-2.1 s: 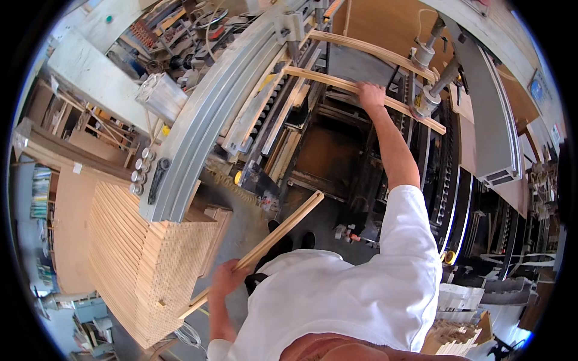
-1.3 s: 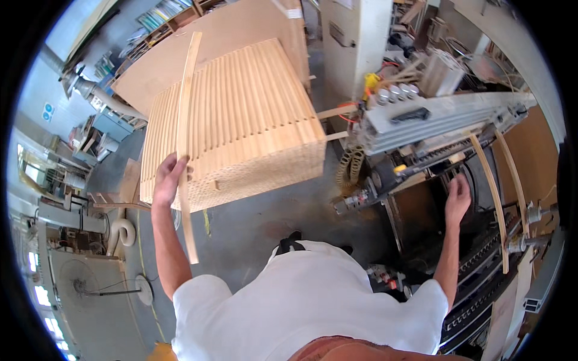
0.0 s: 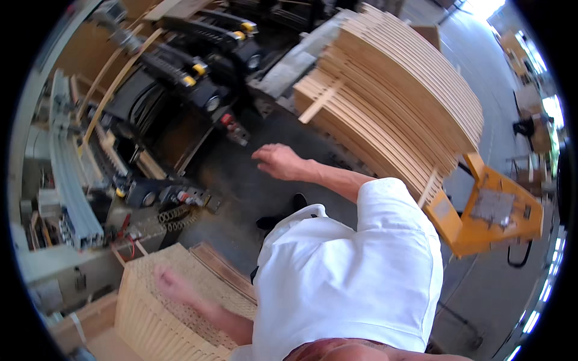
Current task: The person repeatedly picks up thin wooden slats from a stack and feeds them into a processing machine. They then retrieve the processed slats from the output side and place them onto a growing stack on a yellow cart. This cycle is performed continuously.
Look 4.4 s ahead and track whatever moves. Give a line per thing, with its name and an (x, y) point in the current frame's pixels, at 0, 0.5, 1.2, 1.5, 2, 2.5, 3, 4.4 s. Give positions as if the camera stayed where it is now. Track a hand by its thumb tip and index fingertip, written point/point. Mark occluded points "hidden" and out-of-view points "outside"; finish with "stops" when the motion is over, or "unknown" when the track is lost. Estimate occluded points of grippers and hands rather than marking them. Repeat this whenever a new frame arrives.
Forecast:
curved wooden slat: (112, 87) (112, 87) (112, 87) (112, 87) (112, 87) (117, 87) (141, 109) (180, 196)
curved wooden slat: hidden (403, 117) (408, 117) (411, 119) (382, 87) (249, 78) (163, 69) (120, 87)
left hand: (164, 269)/(161, 266) (260, 178)/(259, 174) (226, 151)/(230, 152) (220, 152)/(220, 148) (187, 137)/(187, 136) (125, 88)/(115, 84) (155, 103)/(151, 102) (192, 200)/(187, 202)
right hand: (261, 168)/(256, 158) (397, 121)/(399, 114) (395, 119)/(405, 113) (400, 119)/(406, 116) (388, 96)/(392, 86) (252, 85)/(256, 73) (167, 68)/(165, 61) (121, 93)/(119, 89)

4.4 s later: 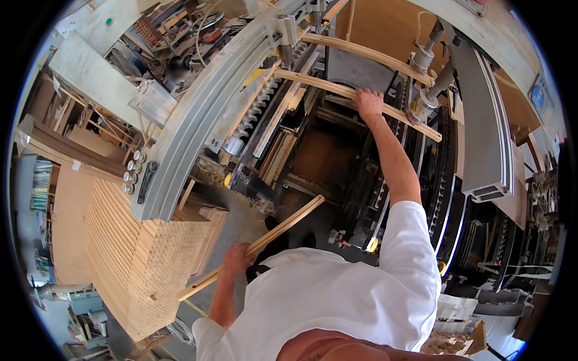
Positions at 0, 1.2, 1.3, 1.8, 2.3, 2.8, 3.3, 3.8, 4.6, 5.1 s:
curved wooden slat: (253, 247) (118, 300) (115, 293) (111, 270) hidden hidden hidden hidden hidden hidden
curved wooden slat: (363, 96) (360, 94) (360, 94) (360, 94) (360, 94) (360, 94) (360, 94) (362, 97) (365, 101) (327, 204)
curved wooden slat: hidden hidden hidden hidden hidden outside outside outside (375, 311) (397, 218)
left hand: (254, 258)/(251, 249) (118, 302)/(122, 301) (112, 286)/(115, 286) (106, 250)/(108, 254) (112, 264)/(111, 255) (294, 312)/(300, 306) (337, 308)/(341, 303) (363, 217)/(372, 210) (366, 114)/(370, 91) (336, 219)/(339, 207)
right hand: (356, 100)/(359, 94) (259, 189)/(257, 181) (248, 222)/(245, 217) (299, 279)/(303, 278) (272, 288)/(277, 280) outside outside outside (366, 320)/(380, 319) (393, 220)/(400, 211)

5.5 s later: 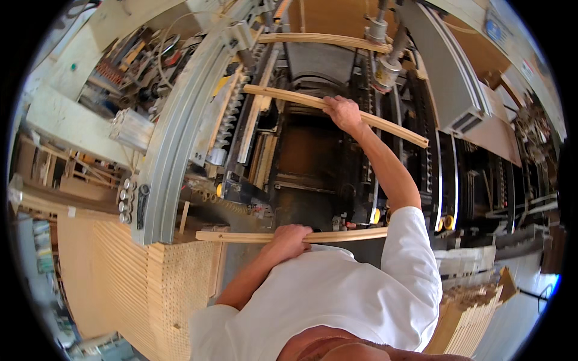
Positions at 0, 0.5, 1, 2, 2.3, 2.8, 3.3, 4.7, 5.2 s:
curved wooden slat: (293, 237) (262, 257) (257, 263) (133, 334) (141, 325) (131, 300) hidden hidden hidden
curved wooden slat: (340, 107) (332, 80) (328, 79) (322, 83) (322, 83) (322, 83) (322, 83) (322, 83) (323, 140)
curved wooden slat: hidden hidden hidden hidden hidden hidden hidden (430, 317) (402, 185)
left hand: (310, 245)/(307, 238) (267, 266)/(264, 254) (263, 270)/(257, 262) (147, 342)/(145, 338) (127, 317)/(131, 321) (118, 292)/(122, 295) (121, 284)/(117, 275) (329, 102)/(326, 82) (337, 151)/(336, 141)
right hand: (326, 108)/(327, 100) (324, 84)/(323, 77) (319, 83)/(318, 77) (267, 151)/(266, 144) (261, 249)/(259, 243) (294, 275)/(298, 270) (323, 299)/(328, 291) (420, 332)/(431, 326) (411, 201)/(411, 185)

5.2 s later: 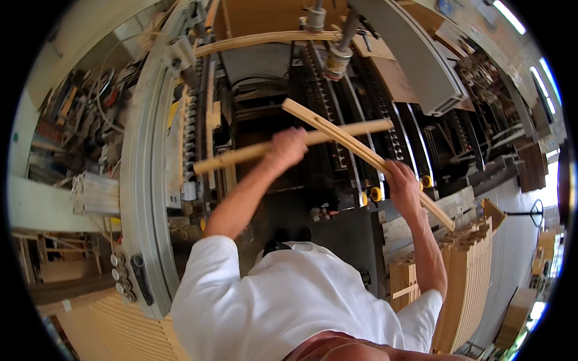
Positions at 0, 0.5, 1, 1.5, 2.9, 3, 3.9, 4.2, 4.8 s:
curved wooden slat: (291, 143) (288, 235) (265, 267) (262, 283) outside outside hidden hidden hidden
curved wooden slat: (377, 162) (279, 89) (275, 80) stops
curved wooden slat: hidden hidden hidden hidden hidden hidden (436, 297) (431, 304) (437, 280)
left hand: (304, 149)/(300, 139) (303, 235)/(298, 226) (274, 274)/(263, 272) (271, 291)/(260, 286) outside outside (316, 292)/(316, 284) (337, 278)/(336, 271) (294, 147)/(288, 134)
right hand: (392, 175)/(389, 162) (278, 95)/(271, 89) (272, 84)/(273, 78) (272, 83)/(275, 77) (299, 273)/(298, 266) (301, 274)/(301, 267) (429, 290)/(433, 287) (430, 302)/(433, 302) (433, 293)/(440, 287)

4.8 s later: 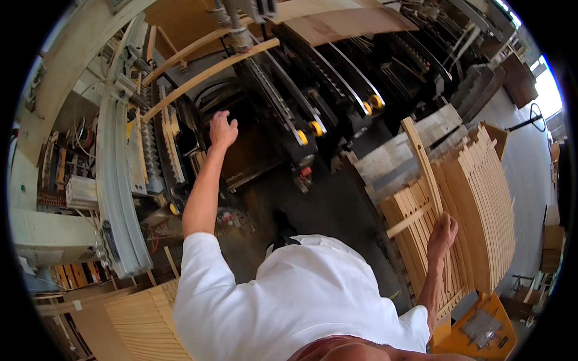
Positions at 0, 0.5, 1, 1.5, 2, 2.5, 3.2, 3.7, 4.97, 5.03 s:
curved wooden slat: (204, 74) (211, 82) (248, 174) (238, 215) (235, 236) (225, 255) outside outside hidden hidden
curved wooden slat: (438, 208) (348, 129) (234, 81) (218, 70) (212, 74) stops
left hand: (238, 119)/(230, 111) (222, 88)/(215, 80) (272, 170)/(265, 164) (249, 222)/(242, 221) (247, 240)/(239, 239) (240, 266)/(228, 263) outside outside (299, 228)/(298, 222) (302, 225)/(301, 220)
right hand: (440, 224)/(445, 214) (362, 144)/(360, 129) (236, 86)/(227, 82) (216, 77)/(215, 71) (210, 80)/(208, 76) (205, 79)/(204, 70) (244, 254)/(239, 250) (289, 237)/(289, 231) (455, 236)/(463, 232) (455, 236)/(464, 231)

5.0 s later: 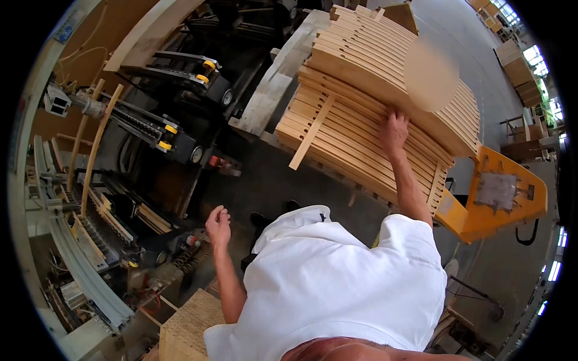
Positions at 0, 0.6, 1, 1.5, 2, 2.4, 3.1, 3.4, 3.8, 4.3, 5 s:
curved wooden slat: (94, 147) (94, 147) (98, 152) (155, 202) (171, 227) (178, 269) (194, 290) (226, 343) outside outside hidden
curved wooden slat: (388, 112) (348, 102) (210, 114) (113, 145) (99, 146) (97, 149) (98, 148) (92, 158) stops
left hand: (223, 211)/(223, 206) (120, 175)/(112, 172) (107, 156)/(99, 151) (168, 194)/(163, 187) (184, 229)/(181, 226) (193, 266)/(189, 265) (212, 292)/(207, 292) (252, 346)/(248, 347) outside outside (201, 347)/(194, 345)
right hand: (385, 118)/(391, 107) (350, 113)/(346, 98) (215, 123)/(207, 111) (119, 143)/(109, 147) (103, 148)/(98, 148) (99, 154)/(98, 154) (99, 152)/(97, 152) (89, 165)/(85, 159) (141, 248)/(137, 248) (218, 236)/(213, 231) (267, 174)/(261, 164)

